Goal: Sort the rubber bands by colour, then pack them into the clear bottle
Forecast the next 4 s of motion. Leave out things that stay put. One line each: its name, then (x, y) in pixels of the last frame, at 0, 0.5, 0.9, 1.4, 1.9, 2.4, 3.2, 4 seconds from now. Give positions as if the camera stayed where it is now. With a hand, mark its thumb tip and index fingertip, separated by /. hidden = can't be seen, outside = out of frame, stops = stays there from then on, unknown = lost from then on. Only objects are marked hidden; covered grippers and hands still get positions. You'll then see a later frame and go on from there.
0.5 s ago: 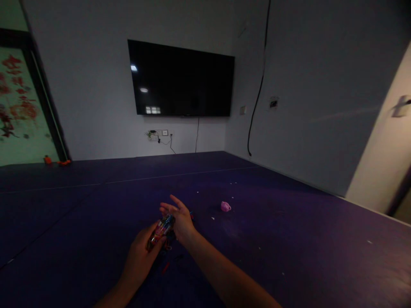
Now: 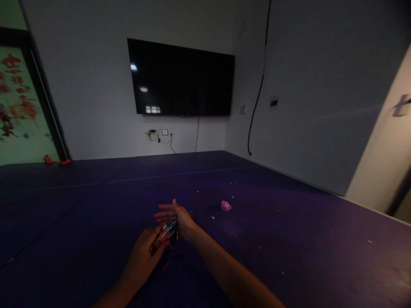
clear plastic bottle: (162, 237) (163, 235) (164, 234) (165, 232) (150, 219) (157, 227) (155, 226) (159, 226)
bunch of coloured rubber bands: (173, 227) (175, 230) (176, 237) stops
left hand: (166, 241)/(168, 230) (166, 241)/(167, 227) (166, 241)/(166, 227) (167, 242)/(166, 226) (154, 228)/(150, 218) (159, 235)/(156, 221) stops
right hand: (175, 197)/(159, 209) (188, 190)/(166, 197) (195, 187)/(174, 186) (197, 184)/(177, 182) (160, 206)/(153, 204) (161, 207)/(156, 202) (173, 192)/(161, 216) (169, 195)/(158, 209)

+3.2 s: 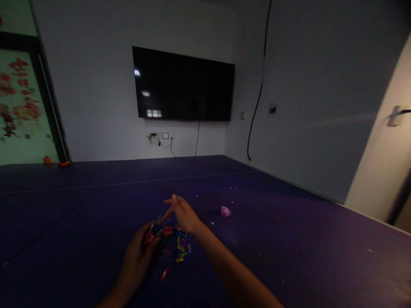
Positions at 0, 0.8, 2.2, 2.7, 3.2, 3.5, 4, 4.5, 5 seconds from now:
clear plastic bottle: (153, 231) (157, 231) (140, 221) (145, 221) (146, 220) (148, 220) (149, 221) (139, 220) (141, 220)
bunch of coloured rubber bands: (175, 240) (175, 240) (185, 220) (163, 235) (165, 235) (161, 234) (166, 235) (162, 233) (178, 233)
left hand: (158, 238)/(156, 224) (160, 240)/(158, 226) (143, 227)/(139, 219) (148, 228)/(143, 219) (149, 228)/(146, 219) (150, 231)/(147, 220) (151, 233)/(147, 222) (143, 230)/(138, 222) (145, 230)/(138, 219)
right hand: (173, 195)/(160, 220) (169, 199)/(157, 213) (161, 239)/(157, 228) (169, 224)/(165, 221) (171, 223)/(168, 214) (162, 233)/(164, 219) (165, 236)/(164, 237) (166, 233)/(166, 233) (147, 245)/(144, 236)

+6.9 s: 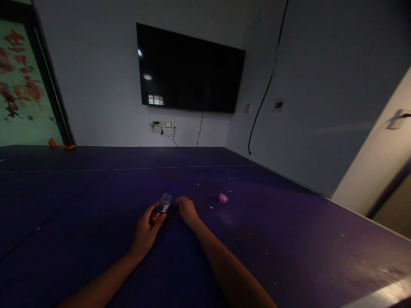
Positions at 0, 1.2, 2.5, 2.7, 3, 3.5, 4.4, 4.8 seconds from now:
clear plastic bottle: (163, 205) (171, 220) (171, 219) (171, 219) (171, 219) (170, 218) (168, 217) (166, 217)
bunch of coloured rubber bands: (177, 209) (187, 205) hidden (185, 205) (184, 205) (183, 202) (178, 207) (177, 207)
left hand: (164, 215)/(161, 205) (173, 227)/(175, 214) (173, 225)/(173, 213) (173, 225)/(173, 213) (173, 224)/(173, 213) (171, 223)/(172, 212) (170, 222)/(170, 211) (170, 221)/(169, 211)
right hand: (179, 201)/(175, 204) (192, 186)/(191, 197) unknown

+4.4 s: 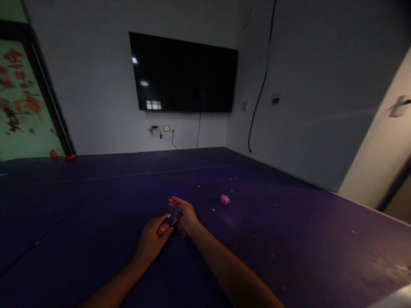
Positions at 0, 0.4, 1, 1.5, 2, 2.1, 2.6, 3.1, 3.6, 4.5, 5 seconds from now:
bunch of coloured rubber bands: (178, 211) (177, 212) (177, 215) (179, 214) (180, 216) (179, 217) (180, 223) (186, 221) stops
right hand: (175, 207)/(173, 199) (178, 198)/(173, 197) (170, 203)/(169, 201) (175, 204)/(173, 198) (178, 196)/(170, 197) (178, 197)/(175, 192) (175, 203)/(183, 189) (179, 196)/(176, 191) (175, 200)/(169, 195) (177, 203)/(176, 202) (174, 205)/(173, 204)

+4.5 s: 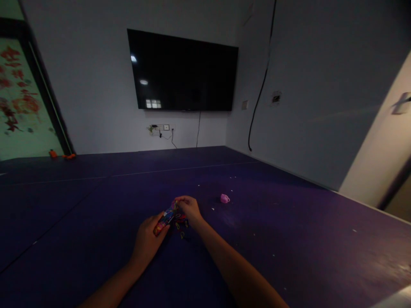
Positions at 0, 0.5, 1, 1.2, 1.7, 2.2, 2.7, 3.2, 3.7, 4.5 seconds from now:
clear plastic bottle: (164, 221) (163, 220) (165, 220) (164, 220) (161, 218) (164, 218) (164, 214) (163, 218) (156, 209) (158, 208)
bunch of coloured rubber bands: (181, 222) (181, 222) (181, 222) (181, 222) (181, 222) (181, 222) (181, 222) (181, 222) (181, 222) (170, 221)
left hand: (167, 225)/(167, 214) (166, 223)/(165, 213) (167, 225)/(167, 215) (167, 224)/(165, 214) (164, 222)/(162, 211) (165, 224)/(164, 212) (163, 221)/(162, 209) (163, 224)/(162, 212) (157, 217)/(154, 206) (157, 218)/(155, 208)
right hand: (176, 202)/(175, 201) (173, 204)/(173, 204) (174, 208)/(176, 207) (173, 205)/(173, 205) (165, 204)/(161, 193) (167, 195)/(159, 191) (175, 183)/(164, 200) (164, 196)/(153, 199) (180, 185)/(173, 186) (164, 228)/(163, 220)

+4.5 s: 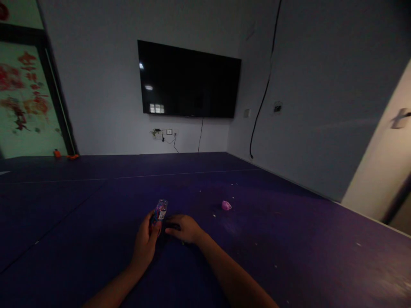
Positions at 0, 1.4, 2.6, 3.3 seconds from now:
clear plastic bottle: (160, 212) (163, 214) (167, 219) (173, 232)
bunch of coloured rubber bands: (173, 226) (178, 217) hidden (189, 213)
left hand: (159, 222)/(156, 212) (161, 223)/(160, 212) (165, 227)/(165, 216) (175, 239)/(177, 225)
right hand: (165, 233)/(164, 225) (176, 217)/(178, 208) (179, 218)/(179, 221) (192, 197)/(191, 207)

